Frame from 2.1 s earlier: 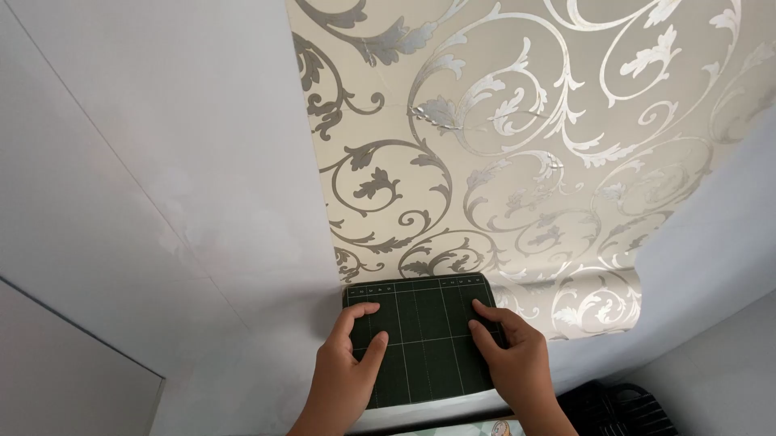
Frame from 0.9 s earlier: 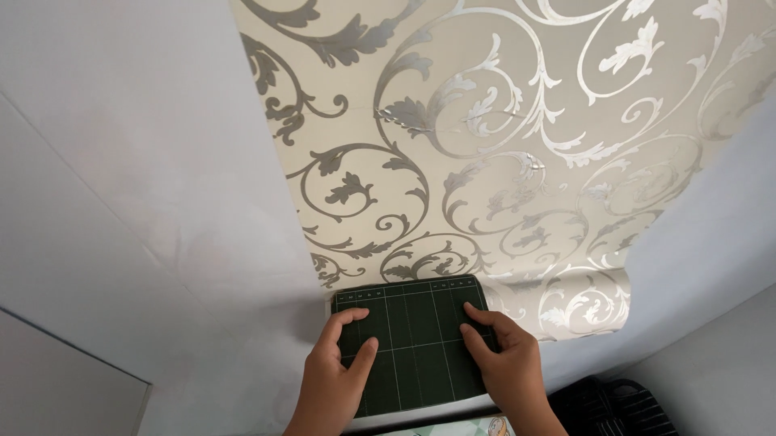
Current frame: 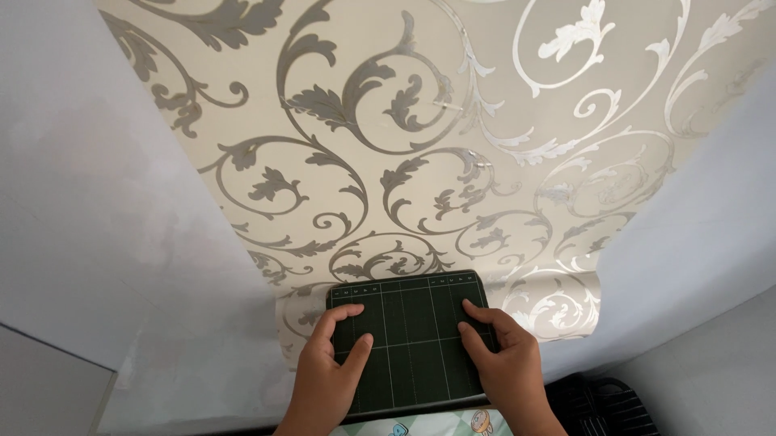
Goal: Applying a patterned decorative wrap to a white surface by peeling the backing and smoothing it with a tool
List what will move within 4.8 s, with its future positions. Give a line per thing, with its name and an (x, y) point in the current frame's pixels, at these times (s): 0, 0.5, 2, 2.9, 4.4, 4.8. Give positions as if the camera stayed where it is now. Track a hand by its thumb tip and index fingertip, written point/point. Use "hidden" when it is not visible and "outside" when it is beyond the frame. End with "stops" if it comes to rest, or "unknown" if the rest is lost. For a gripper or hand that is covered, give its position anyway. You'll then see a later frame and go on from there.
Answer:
dark green gridded cutting mat: (409, 339) (442, 336) (530, 323) (540, 320) (495, 326) (408, 339)
left hand: (367, 335)/(365, 312) (403, 332)/(399, 307) (493, 318)/(483, 293) (503, 316)/(493, 289) (453, 320)/(443, 294) (358, 337)/(354, 312)
right hand: (464, 328)/(464, 307) (498, 322)/(495, 302) (583, 311)/(574, 291) (592, 306)/(584, 287) (556, 309)/(549, 285) (466, 320)/(460, 295)

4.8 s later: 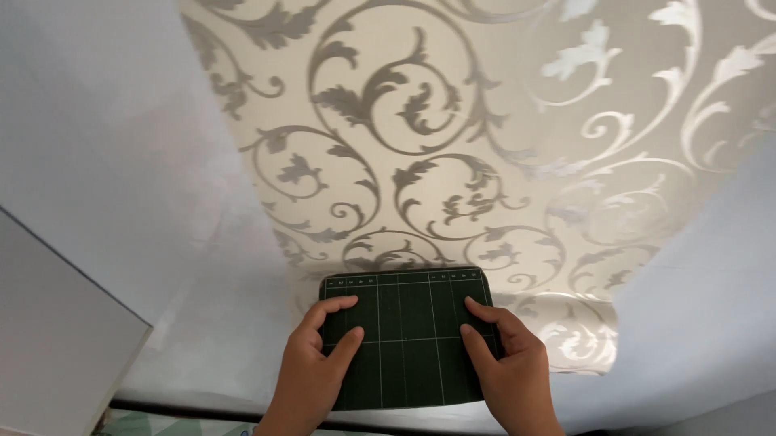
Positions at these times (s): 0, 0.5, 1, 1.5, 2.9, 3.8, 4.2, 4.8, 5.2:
dark green gridded cutting mat: (406, 338) (333, 334) (328, 329) (323, 331) (249, 381) (274, 372) (281, 374) (285, 379) (286, 384)
cream wallpaper sheet with silver scrolls: (443, 160) (443, 160) (443, 160) (443, 160) (443, 160) (445, 170) (443, 171) (439, 175) (439, 177)
left hand: (358, 325)/(360, 303) (289, 319)/(301, 299) (285, 315)/(298, 292) (281, 316)/(293, 295) (267, 327)/(286, 311) (296, 295)/(282, 309) (297, 299)/(279, 320) (298, 308)/(280, 329) (298, 314)/(284, 337)
right hand: (467, 330)/(466, 305) (396, 332)/(401, 311) (387, 324)/(393, 306) (379, 328)/(387, 309) (635, 349)/(629, 346) (617, 338)/(608, 338) (614, 344)/(600, 344) (602, 349)/(594, 342) (602, 356)/(590, 346)

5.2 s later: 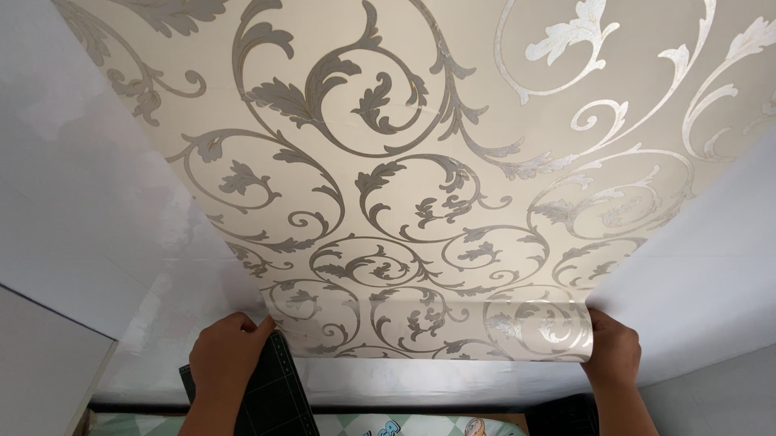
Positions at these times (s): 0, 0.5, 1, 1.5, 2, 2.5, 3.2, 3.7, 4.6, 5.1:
dark green gridded cutting mat: (264, 392) (267, 395) (267, 394) (266, 396) (244, 412) (261, 426) (249, 435) (471, 387) (521, 338) (521, 344)
left hand: (272, 318)/(259, 342) (277, 322)/(261, 345) (277, 328)/(263, 347) (276, 330)/(263, 350) (270, 343)/(273, 336) (287, 356)/(288, 365) (105, 378)/(153, 379) (387, 363)/(403, 374) (480, 336)/(462, 298) (479, 343)/(463, 309)
right hand: (584, 334)/(572, 325) (581, 342)/(569, 328) (577, 349)/(568, 335) (581, 354)/(564, 335) (603, 349)/(569, 337) (543, 354)/(554, 366) (541, 423)/(515, 368) (521, 405)/(513, 393) (577, 333)/(582, 300) (574, 338)/(579, 306)

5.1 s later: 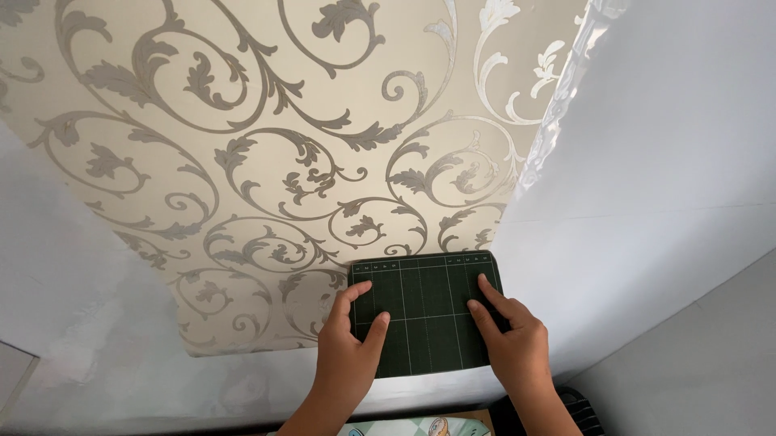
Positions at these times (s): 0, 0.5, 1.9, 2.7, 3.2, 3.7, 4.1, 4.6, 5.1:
dark green gridded cutting mat: (427, 315) (424, 321) (425, 329) (330, 323) (330, 321) (332, 325) (333, 333) stops
left hand: (383, 315)/(372, 287) (381, 322)/(371, 295) (382, 328)/(373, 298) (277, 321)/(270, 293) (278, 317)/(273, 291) (281, 322)/(276, 296) (284, 327)/(277, 304) stops
right hand: (475, 306)/(482, 278) (470, 312)/(477, 285) (472, 321)/(477, 296) (385, 320)/(392, 281) (386, 322)/(396, 284) (386, 325)/(395, 289) (384, 333)/(392, 299) stops

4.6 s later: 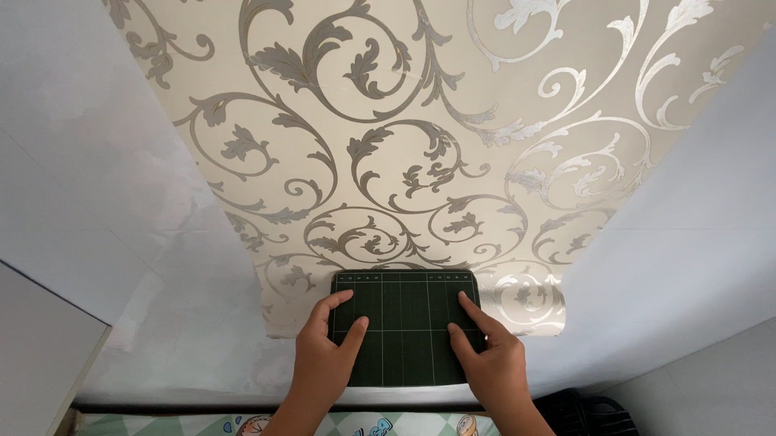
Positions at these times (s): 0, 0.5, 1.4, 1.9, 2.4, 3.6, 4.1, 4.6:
dark green gridded cutting mat: (406, 328) (407, 329) (411, 332) (323, 327) (324, 317) (325, 327) stops
left hand: (362, 320)/(352, 295) (362, 319)/(352, 293) (365, 325)/(354, 299) (270, 321)/(265, 294) (274, 306)/(271, 282) (276, 317)/(273, 294) stops
right hand: (455, 330)/(461, 296) (456, 330)/(463, 295) (463, 331)/(468, 296) (381, 327)/(390, 290) (379, 320)/(394, 285) (376, 328)/(389, 296) stops

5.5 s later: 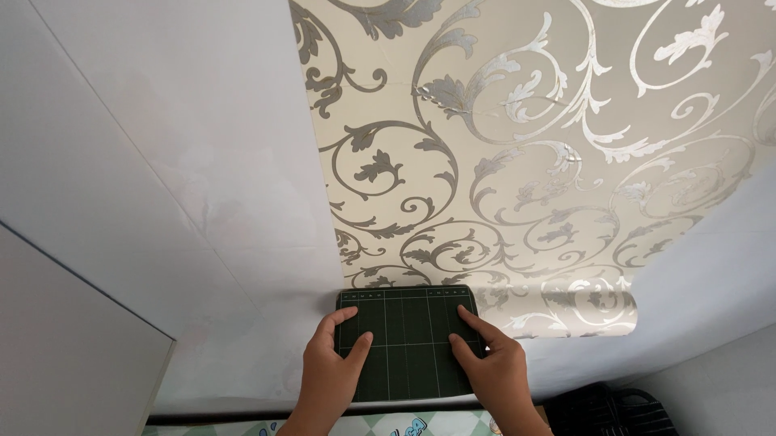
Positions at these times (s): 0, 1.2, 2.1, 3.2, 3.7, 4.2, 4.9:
dark green gridded cutting mat: (407, 343) (452, 333) (455, 338) (478, 339) (524, 345) (532, 332) (530, 334)
left hand: (367, 334)/(354, 311) (409, 323)/(398, 297) (415, 327)/(401, 304) (439, 330)/(425, 307) (483, 334)/(469, 310) (494, 324)/(476, 302) (492, 326)/(475, 303)
right hand: (456, 339)/(459, 310) (508, 325)/(508, 301) (509, 330)/(508, 306) (534, 330)/(525, 307) (585, 337)/(572, 312) (588, 323)/(576, 299) (584, 324)/(574, 302)

